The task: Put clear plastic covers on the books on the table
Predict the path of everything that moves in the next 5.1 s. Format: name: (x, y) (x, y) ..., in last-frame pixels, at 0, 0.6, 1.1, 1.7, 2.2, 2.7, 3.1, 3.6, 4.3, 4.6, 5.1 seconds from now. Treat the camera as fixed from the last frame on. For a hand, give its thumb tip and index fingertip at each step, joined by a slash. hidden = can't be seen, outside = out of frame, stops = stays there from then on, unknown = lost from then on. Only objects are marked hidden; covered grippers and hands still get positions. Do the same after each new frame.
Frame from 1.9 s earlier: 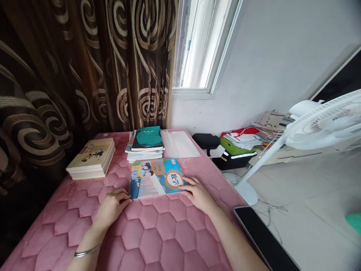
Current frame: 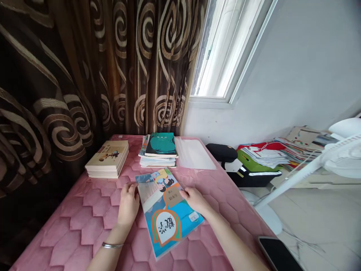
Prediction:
blue math textbook in clear cover: (166, 207) (167, 197) stops
left hand: (135, 192)/(139, 185) (144, 193)/(144, 183) (148, 198)/(151, 188) (150, 200)/(152, 196) (146, 200)/(146, 195) (168, 237)/(172, 226) (154, 232)/(158, 225) (146, 233)/(151, 223) (166, 236)/(161, 226) (157, 232)/(160, 215) (147, 206)/(144, 203)
right hand: (181, 190)/(184, 198) (186, 191)/(187, 198) (187, 192)/(187, 187) (187, 195)/(187, 188) (188, 195)/(183, 187) (173, 236)/(171, 217) (178, 233)/(175, 222) (194, 234)/(185, 219) (173, 238)/(174, 222) (174, 235)/(173, 222) (186, 216)/(184, 219)

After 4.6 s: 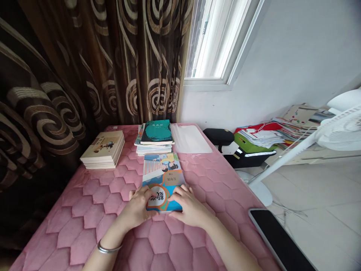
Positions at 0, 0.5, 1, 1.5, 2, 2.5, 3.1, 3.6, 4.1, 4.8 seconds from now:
blue math textbook in clear cover: (164, 181) (164, 180) (159, 185) (160, 176) (160, 170) stops
left hand: (154, 213)/(157, 198) (144, 192)/(141, 189) (137, 194)/(139, 187) (141, 160)/(149, 156) (143, 157)/(146, 153) (152, 175)/(161, 171) (158, 189)/(164, 184) (142, 188)/(146, 190) (131, 190)/(140, 189) (158, 189)/(158, 189)
right hand: (170, 214)/(169, 203) (181, 197)/(180, 200) (183, 190)/(181, 191) (190, 180)/(189, 176) (189, 179)/(184, 174) (189, 181)/(184, 176) (165, 186)/(164, 189) (182, 184)/(183, 187) (191, 184)/(191, 186) (167, 187)/(168, 187)

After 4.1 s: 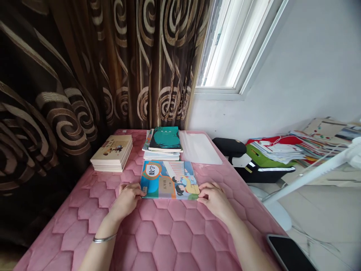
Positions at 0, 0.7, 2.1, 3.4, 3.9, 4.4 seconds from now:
blue math textbook in clear cover: (169, 179) (169, 180) (168, 178) (166, 194) (168, 190) (171, 192)
left hand: (137, 196)/(146, 197) (165, 198)/(165, 199) (173, 193)/(176, 185) (149, 178)/(151, 176) (150, 176)/(151, 172) (157, 187)/(161, 187)
right hand: (200, 197)/(199, 199) (174, 197)/(175, 198) (196, 188)/(195, 194) (186, 191)/(189, 196) (190, 189)/(186, 191) (192, 186)/(187, 189)

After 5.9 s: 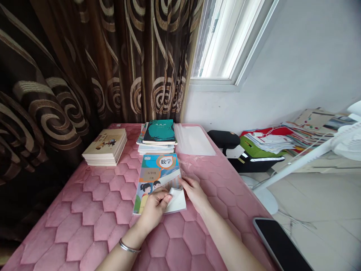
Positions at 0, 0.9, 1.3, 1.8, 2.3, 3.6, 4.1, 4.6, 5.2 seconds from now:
left hand: (173, 194)/(168, 207) (176, 201)/(179, 200) (173, 198)/(174, 205) (172, 196)/(172, 206) (172, 196)/(172, 205) (171, 197)/(173, 203) (172, 198)/(173, 202) (174, 200)/(176, 199) (174, 202)/(176, 197)

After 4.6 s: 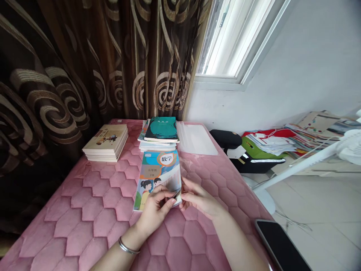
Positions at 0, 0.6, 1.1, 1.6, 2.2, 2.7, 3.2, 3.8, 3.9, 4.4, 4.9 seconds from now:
left hand: (176, 199)/(177, 198) (176, 201)/(178, 196) (175, 198)/(177, 198) (173, 195)/(174, 198) (171, 192)/(171, 198) (168, 198)/(172, 198) (167, 190)/(169, 193) (165, 191)/(163, 194) (165, 193)/(165, 195) (166, 206)/(173, 204) (169, 204)/(172, 207)
right hand: (179, 195)/(172, 179) (181, 197)/(172, 180) (179, 197)/(171, 180) (180, 198)/(171, 181) (179, 195)/(171, 179) (184, 203)/(172, 178) (178, 204)/(167, 178) (174, 196)/(174, 177) (176, 195)/(174, 181) (178, 199)/(178, 204) (185, 205)/(184, 206)

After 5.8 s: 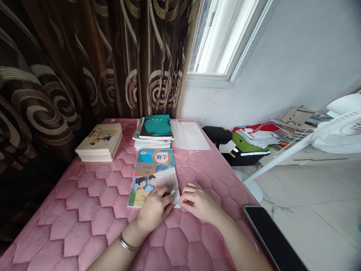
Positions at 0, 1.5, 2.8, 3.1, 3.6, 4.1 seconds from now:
left hand: (172, 203)/(174, 204) (167, 192)/(171, 188) (169, 193)/(174, 187) (168, 194)/(174, 188) (168, 194)/(173, 188) (168, 191)/(169, 183)
right hand: (180, 200)/(183, 208) (177, 187)/(175, 190) (174, 187)/(174, 192) (175, 187)/(174, 192) (176, 190)/(175, 195) (172, 186)/(170, 184)

